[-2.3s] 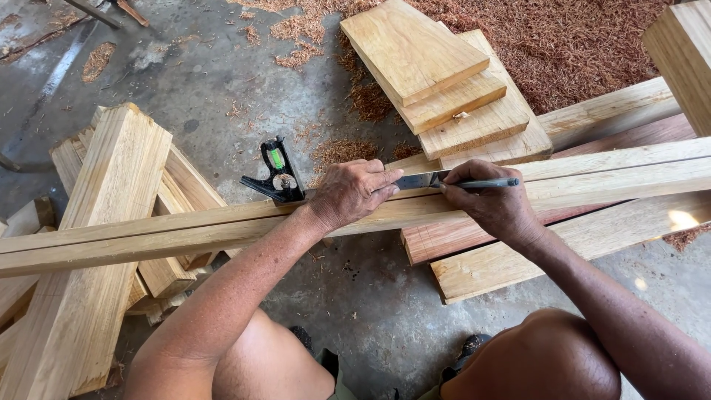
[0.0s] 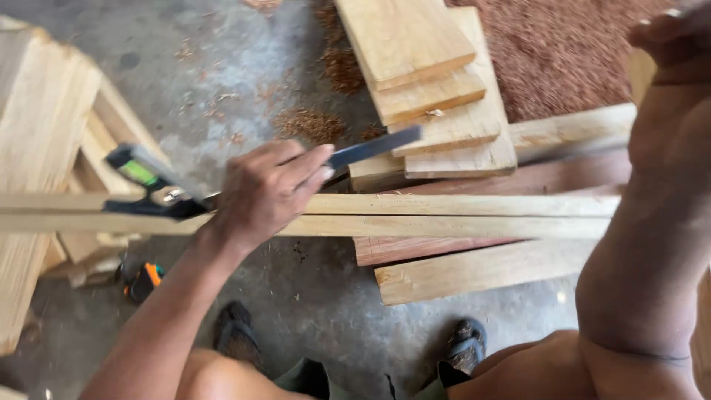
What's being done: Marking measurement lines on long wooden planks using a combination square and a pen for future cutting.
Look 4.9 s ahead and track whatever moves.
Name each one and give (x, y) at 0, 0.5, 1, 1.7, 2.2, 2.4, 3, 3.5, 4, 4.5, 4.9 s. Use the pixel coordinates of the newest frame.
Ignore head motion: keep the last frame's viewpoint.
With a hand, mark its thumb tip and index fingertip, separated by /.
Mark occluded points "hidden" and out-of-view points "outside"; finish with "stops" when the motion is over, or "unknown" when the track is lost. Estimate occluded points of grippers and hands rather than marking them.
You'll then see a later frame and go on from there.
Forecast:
black combination square with steel blade and green level: (261, 180) (324, 177) (318, 172) (321, 171) stops
gray-blue ballpoint pen: hidden hidden hidden (554, 182) (507, 163) (507, 162) (506, 163) (506, 164) (530, 172) (510, 175) (508, 175)
left hand: (317, 166)/(319, 146) (380, 174)/(382, 153) (371, 176)/(374, 160) (370, 177)/(375, 162) (372, 184)/(378, 165) (372, 183)/(378, 166) (373, 185)/(377, 167) (372, 184)/(378, 166) stops

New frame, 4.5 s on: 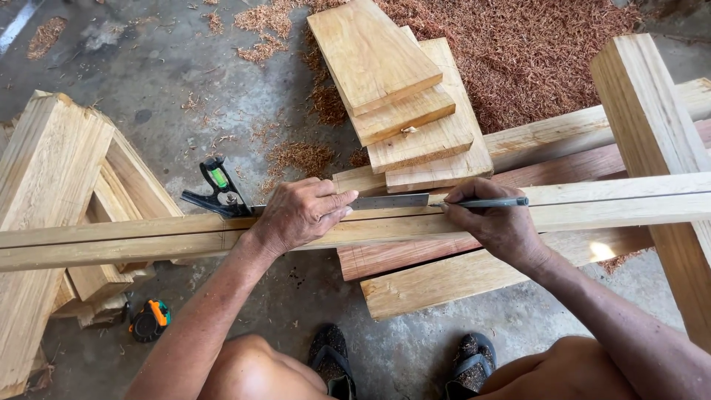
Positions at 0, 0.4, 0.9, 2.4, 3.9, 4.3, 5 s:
black combination square with steel blade and green level: (304, 206) (303, 205) (304, 205) (342, 201) (346, 203) (345, 204) (341, 201)
gray-blue ballpoint pen: (480, 203) (478, 204) (478, 206) (532, 211) (527, 211) (524, 209) (523, 196)
left hand: (348, 215)/(354, 197) (346, 214)/(354, 197) (346, 214)/(353, 197) (385, 209)/(389, 193) stops
right hand: (449, 210)/(454, 203) (445, 210)/(452, 203) (445, 213)/(452, 206) (487, 211)/(493, 205) (482, 212)/(488, 205) (479, 211)/(485, 203) (488, 204)/(496, 194)

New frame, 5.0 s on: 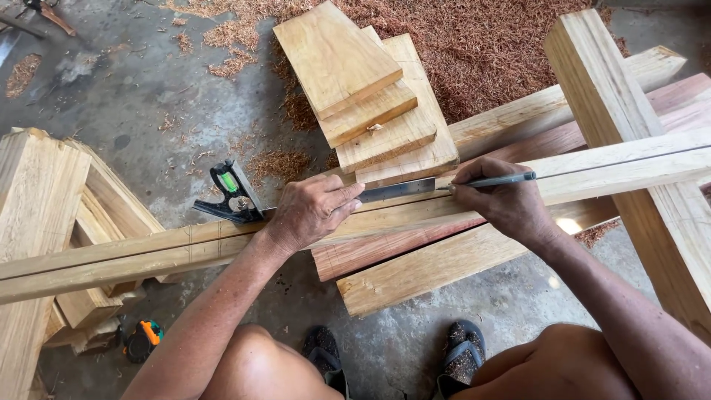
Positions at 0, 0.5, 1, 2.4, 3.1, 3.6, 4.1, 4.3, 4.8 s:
gray-blue ballpoint pen: (487, 182) (485, 182) (485, 182) (476, 187) (476, 185) (457, 193) (439, 197) stops
right hand: (455, 193)/(462, 183) (453, 193)/(459, 184) (453, 194)/(458, 186) (443, 197)/(448, 186) (443, 198)/(448, 189) (423, 200)/(428, 194) (410, 207)/(417, 200) stops

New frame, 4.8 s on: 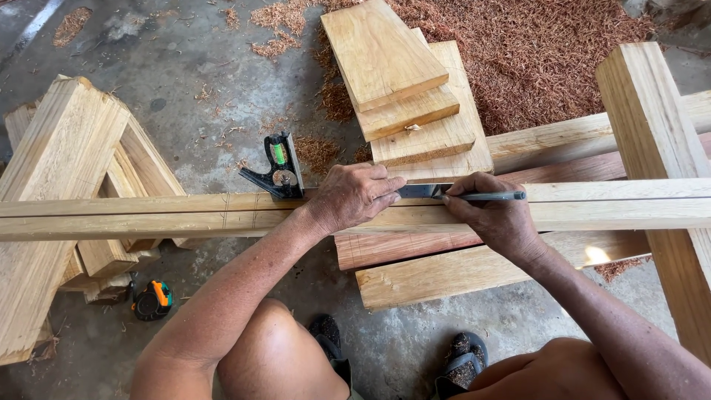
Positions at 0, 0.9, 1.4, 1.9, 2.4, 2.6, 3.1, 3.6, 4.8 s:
black combination square with steel blade and green level: (352, 191) (351, 190) (361, 181) (380, 181) stops
gray-blue ballpoint pen: (479, 197) (538, 176) (606, 185) (606, 194) (603, 192) (601, 192) (591, 190) (562, 185) (552, 186)
left hand: (398, 201)/(402, 185) (396, 200)/(401, 184) (402, 190)/(408, 173) (424, 190)/(429, 173) stops
right hand: (449, 202)/(455, 197) (483, 186)/(489, 183) (551, 179)/(561, 172) (551, 185)/(561, 180) (549, 184)/(558, 179) (548, 185)/(556, 179) (540, 184)/(548, 178) (524, 188)/(533, 181) (518, 191)/(525, 186)

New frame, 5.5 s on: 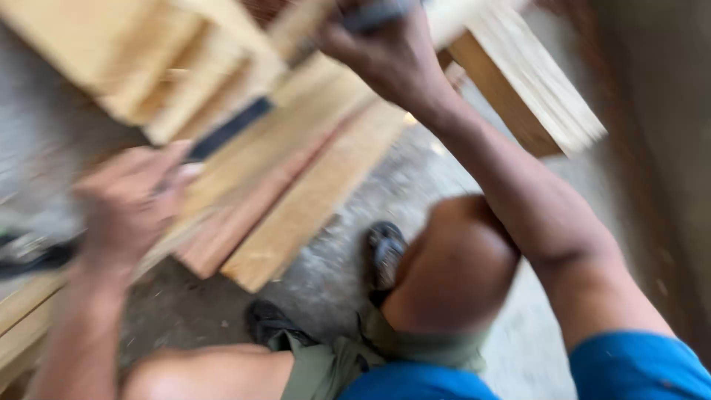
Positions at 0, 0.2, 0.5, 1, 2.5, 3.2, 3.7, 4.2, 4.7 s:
black combination square with steel blade and green level: (128, 200) (135, 170) (125, 174) (39, 256) (150, 186) (143, 190) (144, 187) (163, 182) (174, 177)
gray-blue ballpoint pen: (369, 17) (463, 82) (606, 182) (577, 116) outside (277, 64) (290, 64) (294, 62) (295, 60)
left hand: (205, 177)/(203, 156) (151, 185)/(153, 172) (105, 209)/(96, 187) (104, 209)/(79, 185) (197, 156)/(194, 128) (210, 162)/(195, 137) (197, 160)/(187, 130) (210, 154)/(209, 126) (220, 153)/(215, 127)
right hand: (331, 48)/(346, 46) (454, 43)/(455, 48) (568, 175)/(552, 176) (531, 93)/(517, 103) (302, 29)/(294, 20) (274, 94)/(259, 81) (283, 95)/(273, 84) (289, 82)/(284, 71) (292, 81)/(285, 68)

